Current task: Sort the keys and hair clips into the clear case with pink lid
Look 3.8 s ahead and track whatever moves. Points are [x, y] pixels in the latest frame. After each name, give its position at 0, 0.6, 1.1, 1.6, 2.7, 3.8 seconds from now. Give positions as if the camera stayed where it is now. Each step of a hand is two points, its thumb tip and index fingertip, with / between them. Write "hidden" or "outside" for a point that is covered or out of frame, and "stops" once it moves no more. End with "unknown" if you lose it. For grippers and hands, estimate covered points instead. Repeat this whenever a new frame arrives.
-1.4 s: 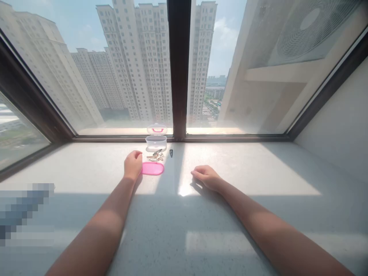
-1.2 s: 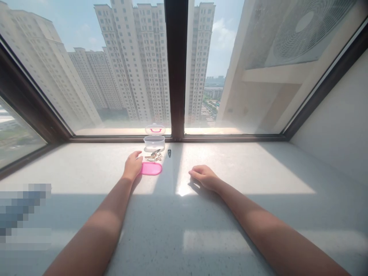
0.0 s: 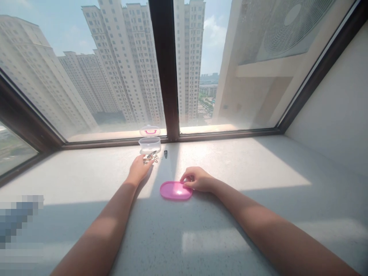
clear case with pink handle: [149, 143] [149, 143] [149, 143] [149, 143] [150, 142] [189, 149]
bunch of metal keys: [151, 157] [159, 164] [167, 171] [171, 172] [178, 172] [178, 172]
black snap hair clip: [166, 154] [166, 156] [176, 167] [185, 169] stops
left hand: [152, 160]/[147, 155] [171, 160]/[171, 152] [163, 158]/[164, 157] [172, 161]/[173, 165] [155, 149]/[155, 143] [183, 161]/[187, 158]
right hand: [185, 186]/[181, 184] [184, 185]/[183, 184] [185, 180]/[183, 181] [185, 179]/[184, 182] [178, 191]/[172, 170] [194, 162]/[200, 143]

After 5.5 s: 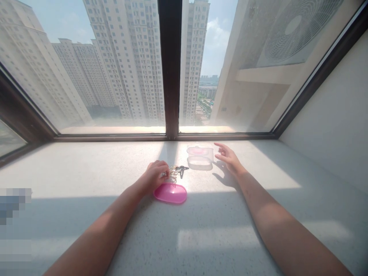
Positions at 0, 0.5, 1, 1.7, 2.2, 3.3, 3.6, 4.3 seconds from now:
bow-shaped hair clip: hidden hidden hidden hidden [167, 169] [167, 169] [169, 168] [175, 166]
left hand: [167, 176]/[167, 178] [173, 172]/[176, 173] [171, 178]/[173, 177] [170, 174]/[171, 177] [166, 163]/[168, 167] [170, 165]/[169, 162] [170, 166]/[168, 166] [177, 168]/[175, 168]
right hand: [216, 154]/[215, 144] [181, 175]/[181, 160] [186, 172]/[190, 177] [186, 172]/[189, 176] [189, 167]/[188, 173] [186, 168]/[189, 170] [184, 175]/[184, 174] [183, 176]/[181, 173]

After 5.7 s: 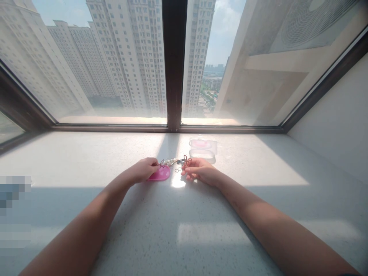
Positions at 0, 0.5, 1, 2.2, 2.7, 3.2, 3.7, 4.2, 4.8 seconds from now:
pink oval plastic tray: [156, 173] [147, 164] [148, 159] [158, 153] stops
bow-shaped hair clip: [162, 164] [145, 150] [148, 153] [171, 158] [170, 163] [172, 163] stops
left hand: [160, 168]/[157, 173] [142, 152]/[142, 157] [143, 154]/[145, 156] [171, 158]/[170, 163] [178, 170]/[177, 167] [178, 173]/[177, 170] stops

